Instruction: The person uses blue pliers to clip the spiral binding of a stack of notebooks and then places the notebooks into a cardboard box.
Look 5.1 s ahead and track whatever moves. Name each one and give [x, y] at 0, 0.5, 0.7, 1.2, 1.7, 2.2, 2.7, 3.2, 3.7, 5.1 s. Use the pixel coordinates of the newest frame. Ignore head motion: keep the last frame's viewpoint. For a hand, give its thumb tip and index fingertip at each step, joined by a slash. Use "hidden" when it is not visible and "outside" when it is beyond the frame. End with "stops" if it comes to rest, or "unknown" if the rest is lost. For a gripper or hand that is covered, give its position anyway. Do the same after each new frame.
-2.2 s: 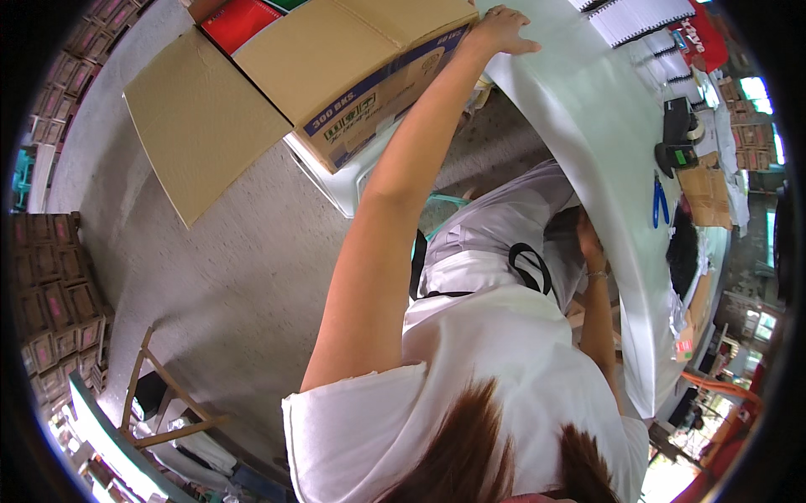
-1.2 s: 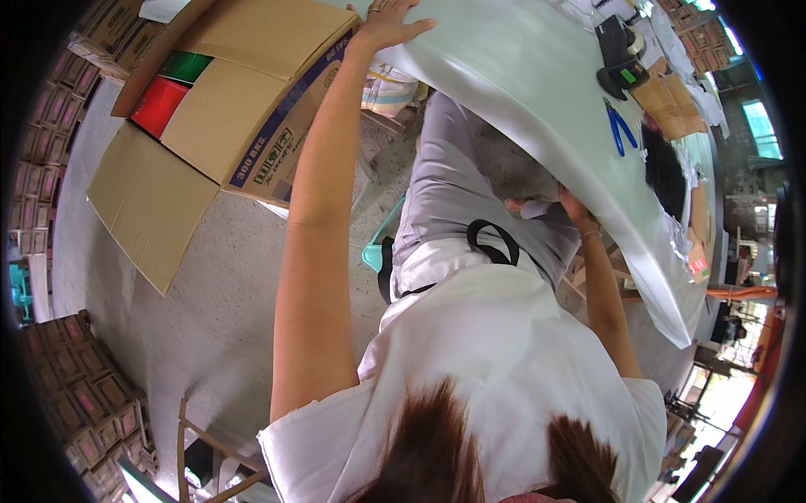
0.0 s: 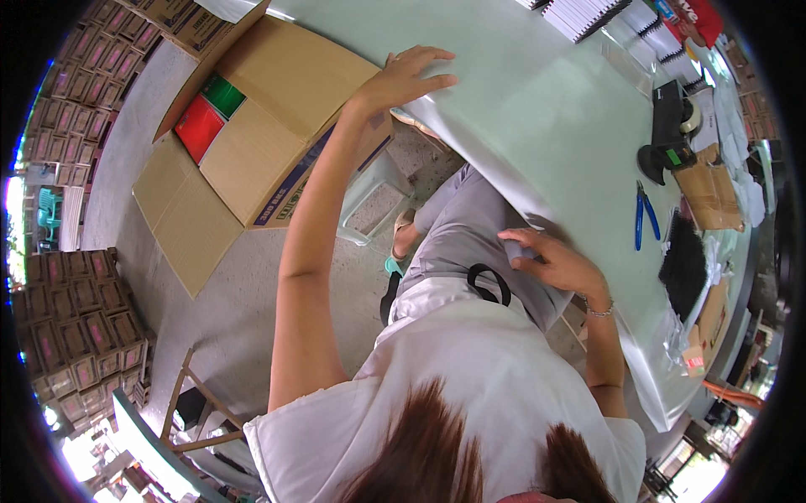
right hand: [513, 263]/[503, 236] [555, 200]/[536, 190] [560, 192]/[539, 185] [582, 184]/[560, 171] [583, 182]/[561, 167] [585, 181]/[563, 166] [587, 184]/[566, 168] [586, 182]/[564, 167] stops

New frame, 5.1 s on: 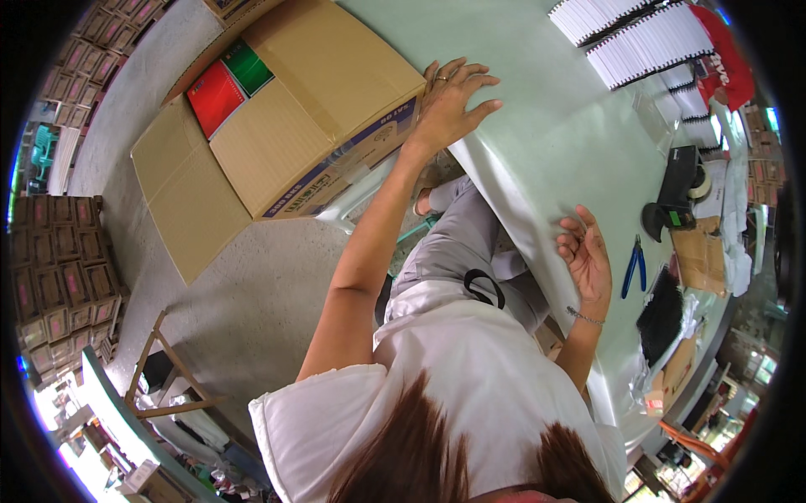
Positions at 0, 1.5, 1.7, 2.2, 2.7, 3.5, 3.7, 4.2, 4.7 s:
left hand: [501, 106]/[496, 82] [498, 108]/[497, 82] [468, 91]/[460, 58] [280, 100]/[255, 93] [280, 94]/[250, 91] [385, 240]/[373, 211] [402, 240]/[397, 215] [243, 74]/[228, 54] [202, 51]/[191, 44]
right hand: [594, 228]/[576, 207] [585, 220]/[566, 205] [577, 203]/[557, 192] [393, 141]/[376, 118] [342, 152]/[329, 132] [458, 48]/[459, 37] [464, 53]/[462, 39] [467, 55]/[467, 41] [445, 51]/[451, 40]

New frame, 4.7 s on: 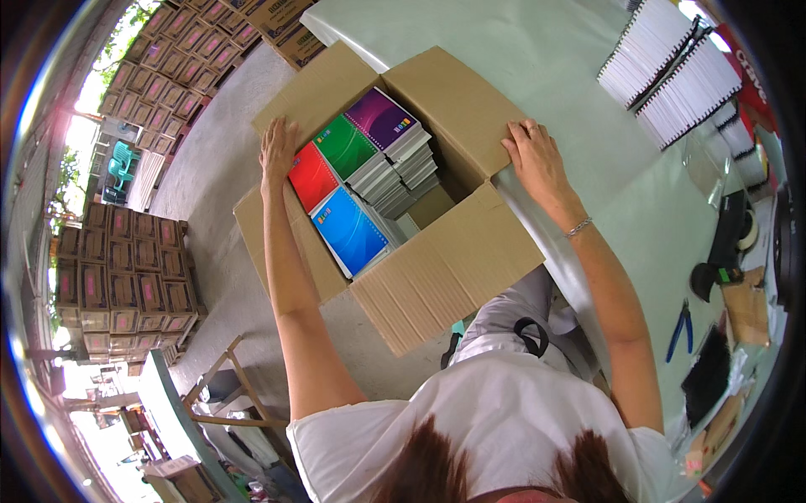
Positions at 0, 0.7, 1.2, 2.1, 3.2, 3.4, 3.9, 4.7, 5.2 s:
cardboard box: [380, 186] [390, 188] [389, 191] [389, 187] [391, 182] [391, 181] [399, 185] [379, 185] [379, 185]
stack of blue spiral notebooks: [351, 230] [353, 235] [350, 243] [352, 242] [352, 238] [353, 228] [374, 191] [718, 219] [722, 222]
left hand: [296, 127]/[283, 116] [309, 125]/[304, 133] [309, 126]/[299, 129] [310, 127]/[298, 129] [318, 128]/[298, 125] [318, 128]/[298, 126] [324, 131]/[308, 123] [310, 127]/[294, 123] [311, 129]/[298, 121]
right hand: [508, 140]/[514, 127] [354, 212]/[373, 213] [337, 236]/[356, 237] [337, 197]/[352, 223] [340, 221]/[346, 227] [343, 210]/[347, 216] [370, 159]/[356, 168] [744, 212]/[729, 208] [740, 212]/[728, 212]

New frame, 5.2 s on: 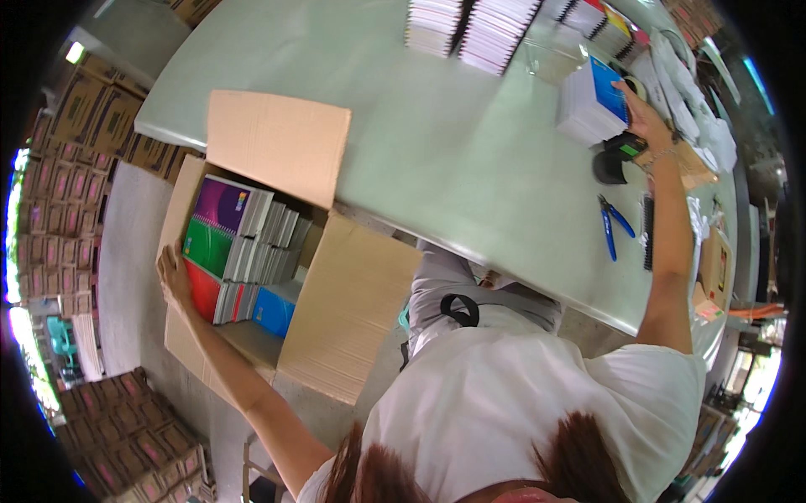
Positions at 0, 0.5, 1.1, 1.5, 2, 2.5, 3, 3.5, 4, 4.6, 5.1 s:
cardboard box: [258, 260] [272, 257] [269, 256] [273, 257] [273, 257] [273, 258] [274, 259] [276, 259] [274, 259] [273, 256] [268, 261]
stack of blue spiral notebooks: [597, 101] [576, 107] stops
stack of blue spiral notebooks: [276, 311] [276, 311] [293, 312] [291, 317] [288, 318] [291, 317] [294, 313] [294, 314] [289, 316] [294, 311] [294, 308]
right hand: [611, 81]/[598, 88] [294, 236]/[291, 229] [272, 316]/[296, 291] [266, 321]/[286, 311] [259, 327]/[289, 308] [258, 314]/[292, 294] [271, 311]/[297, 298] [265, 318]/[280, 299] [261, 324]/[277, 303] [276, 313]/[299, 288] [276, 307]/[298, 296]

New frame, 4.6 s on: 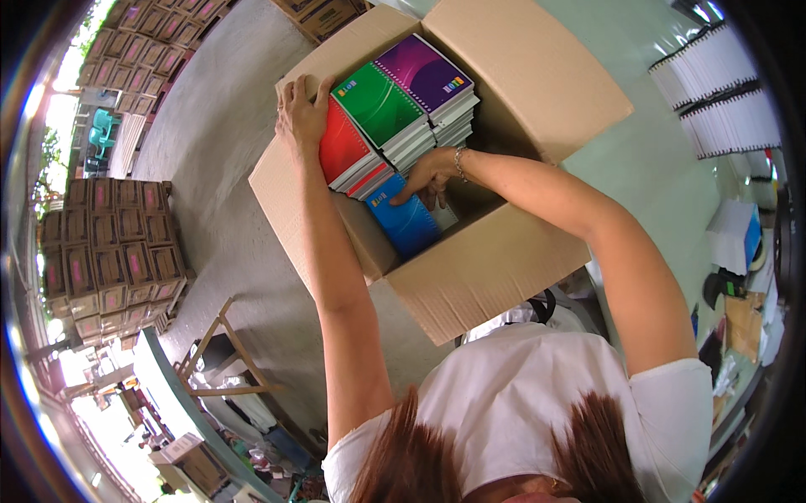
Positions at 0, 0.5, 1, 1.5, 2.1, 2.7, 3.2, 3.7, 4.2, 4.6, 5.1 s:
cardboard box: [422, 153] [416, 155] [419, 156] [415, 158] [417, 158] [419, 157] [419, 153] [425, 138] [396, 149] [391, 147] [420, 146]
stack of blue spiral notebooks: [403, 216] [409, 213] [409, 215] [395, 223] [393, 223] [398, 218] [404, 211] [394, 204] [779, 214] [767, 234] [752, 233]
right hand: [390, 209]/[415, 197] [395, 204]/[411, 203] [384, 205]/[408, 197] [366, 209]/[391, 203] [365, 206]/[392, 193] [390, 215]/[394, 209] [389, 205]/[394, 208] [377, 190]/[367, 188] unknown

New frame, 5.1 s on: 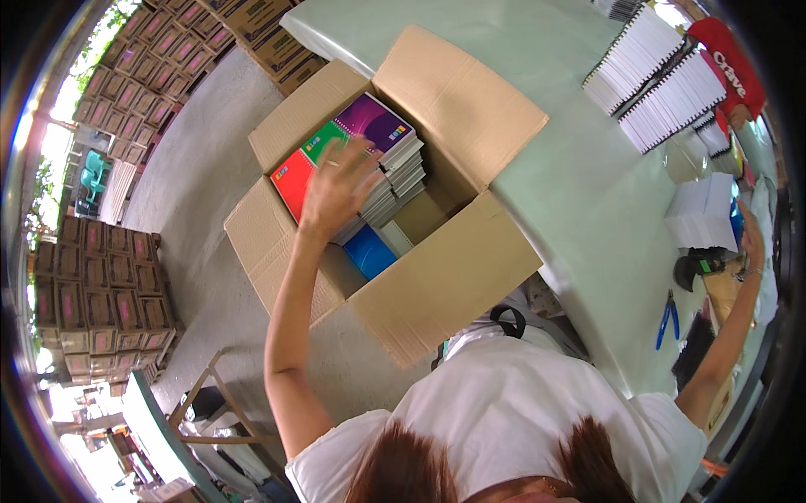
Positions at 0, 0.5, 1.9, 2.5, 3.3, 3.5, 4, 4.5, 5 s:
left hand: [372, 173]/[373, 151] [402, 211]/[419, 196] [391, 221]/[400, 209] [395, 249]/[401, 242] [357, 269]/[383, 249] [350, 274]/[383, 250] [350, 282]/[383, 250] [351, 286]/[382, 250] [354, 273]/[384, 253]
right hand: [747, 202]/[748, 196] [449, 226]/[446, 204] [427, 245]/[448, 238] stops

